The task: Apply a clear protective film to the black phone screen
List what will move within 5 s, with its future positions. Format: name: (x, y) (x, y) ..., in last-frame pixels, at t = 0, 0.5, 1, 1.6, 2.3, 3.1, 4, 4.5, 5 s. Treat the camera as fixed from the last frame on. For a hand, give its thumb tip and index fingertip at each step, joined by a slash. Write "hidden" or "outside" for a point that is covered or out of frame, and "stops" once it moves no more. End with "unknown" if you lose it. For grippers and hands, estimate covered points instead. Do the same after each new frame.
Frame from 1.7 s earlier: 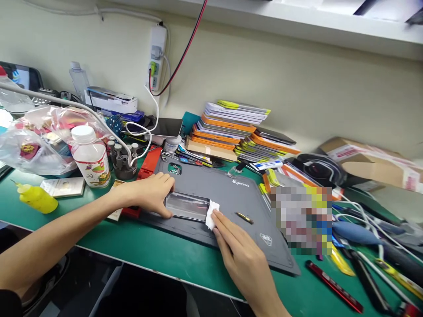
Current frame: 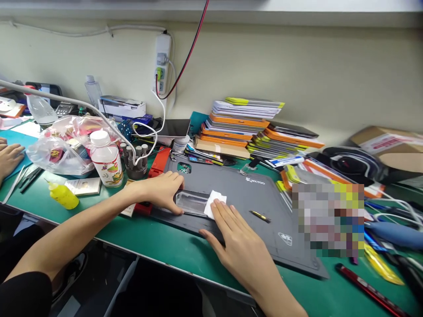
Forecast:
white wiping cloth: (215, 203) (217, 203) (214, 207) (211, 212) (212, 194) (212, 197) (203, 192) (200, 199) (205, 204)
left hand: (182, 214)/(181, 192) (185, 212)/(182, 190) (184, 213)/(181, 191) (182, 213)/(181, 192) (184, 212)/(182, 190) (184, 212)/(181, 190) (182, 212)/(181, 189) (193, 186)/(181, 190) (188, 177)/(181, 190)
right hand: (202, 233)/(212, 202) (204, 230)/(212, 201) (203, 234)/(210, 202) (200, 237)/(206, 205) (198, 220)/(209, 196) (198, 217)/(210, 195) (190, 221)/(201, 195) (192, 230)/(197, 200) (202, 229)/(202, 200)

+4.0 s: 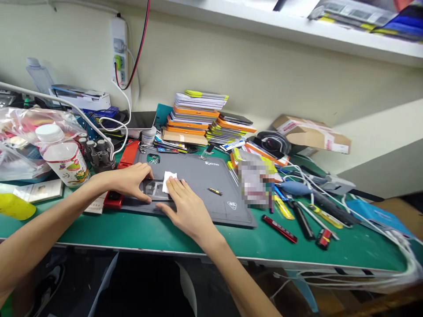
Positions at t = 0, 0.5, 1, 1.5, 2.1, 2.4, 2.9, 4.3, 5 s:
white wiping cloth: (169, 181) (167, 188) (171, 193) (167, 192) (168, 194) (162, 189) (165, 196) (147, 189) (183, 202)
left hand: (152, 203)/(150, 182) (159, 178)/(150, 183) (155, 170)/(151, 183) (155, 172)/(150, 182) (156, 172)/(151, 183) (155, 171)/(151, 182) (155, 174)/(152, 182) (150, 165)/(154, 176) (151, 171)/(148, 181)
right hand: (159, 209)/(168, 184) (162, 218)/(164, 190) (170, 215)/(168, 189) (160, 218)/(163, 191) (165, 222)/(163, 193) (159, 214)/(159, 189) (162, 215)/(161, 194) (140, 219)/(145, 190) (180, 223)/(177, 198)

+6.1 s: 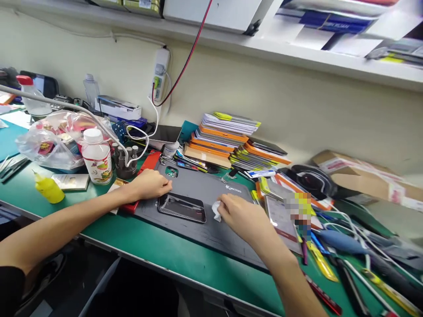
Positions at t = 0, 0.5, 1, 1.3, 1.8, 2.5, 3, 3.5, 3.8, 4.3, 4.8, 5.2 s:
white wiping cloth: (217, 210) (213, 203) (214, 205) (212, 205) (213, 205) (220, 209) (221, 209) (219, 209) (223, 209) (222, 206) (195, 198) (192, 197)
left hand: (169, 182)/(158, 191) (174, 186)/(165, 187) (172, 183)/(163, 189) (169, 183)/(162, 190) (166, 185)/(164, 190) (168, 212)/(165, 191) (168, 213)/(166, 191) (167, 214)/(165, 191) (170, 214)/(167, 190) stops
right hand: (225, 199)/(223, 204) (202, 201)/(198, 199) (201, 216)/(195, 196) (200, 217)/(194, 198) (200, 216)/(195, 198) (201, 216)/(195, 197) (200, 215)/(195, 197) (199, 215)/(194, 198) (202, 216)/(198, 197) (217, 204)/(220, 204) (198, 203)/(195, 202) (196, 204)/(191, 205)

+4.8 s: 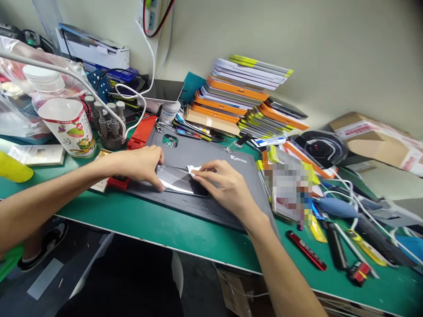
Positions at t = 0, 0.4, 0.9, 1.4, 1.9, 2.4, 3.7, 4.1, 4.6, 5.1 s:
smartphone with black screen: (182, 180) (181, 181) (179, 180) (174, 181) (169, 180) (173, 181) (160, 182) stops
white wiping cloth: (194, 171) (190, 170) (184, 170) (179, 169) (173, 169) (177, 167) (158, 166) (159, 166) (175, 188) (175, 180)
left hand: (166, 192)/(160, 166) (167, 192)/(161, 166) (165, 193)/(161, 166) (165, 194)/(160, 167) (164, 194)/(161, 167) (164, 193)/(161, 166) (155, 154)/(161, 155) (155, 157)/(162, 158) (152, 158)/(161, 160) (152, 154)/(160, 160)
right hand: (197, 176)/(192, 176) (194, 179)/(188, 179) (187, 179)/(181, 179) (181, 180)/(175, 178) (175, 182)/(168, 179) (179, 177)/(174, 179) (160, 178)/(155, 175) (160, 176)/(154, 172) (180, 205)/(171, 191) (177, 197)/(170, 186)

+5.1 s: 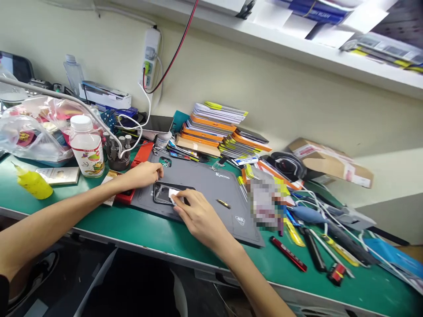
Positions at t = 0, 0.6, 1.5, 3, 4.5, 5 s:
smartphone with black screen: (171, 193) (171, 193) (171, 193) (183, 197) (194, 170) (191, 170)
white wiping cloth: (174, 195) (157, 188) (156, 189) (224, 211) (193, 201) (193, 201)
left hand: (154, 173)/(161, 179) (154, 176)/(162, 178) (155, 176)/(161, 177) (163, 202)/(159, 183) (171, 168)/(176, 160) (167, 168)/(174, 160)
right hand: (176, 208)/(170, 200) (159, 199)/(154, 195) (158, 197)/(155, 196) (232, 213)/(219, 209) (204, 176)/(199, 166) (203, 178)/(198, 168)

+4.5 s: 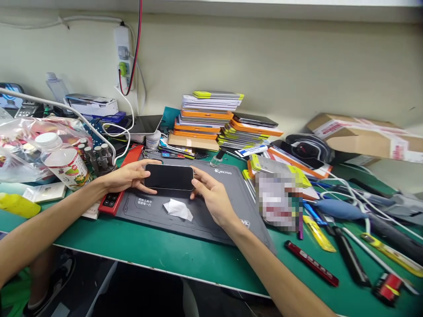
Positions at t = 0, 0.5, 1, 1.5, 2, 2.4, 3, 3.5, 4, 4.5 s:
left hand: (152, 174)/(161, 164) (151, 174)/(161, 164) (152, 171)/(158, 163) (154, 171)/(161, 163) (156, 175)/(156, 172) (159, 180)/(161, 173) (162, 181)/(162, 177) (157, 165)/(157, 176) (151, 161)/(160, 170) (161, 175)/(160, 176)
right hand: (191, 179)/(188, 167) (191, 181)/(188, 169) (189, 184)/(186, 167) (193, 178)/(188, 168) (192, 180)/(191, 166) (193, 181)/(196, 173) (194, 178)/(195, 178) (196, 176)/(192, 181) (193, 183)/(189, 166) (198, 177)/(193, 166)

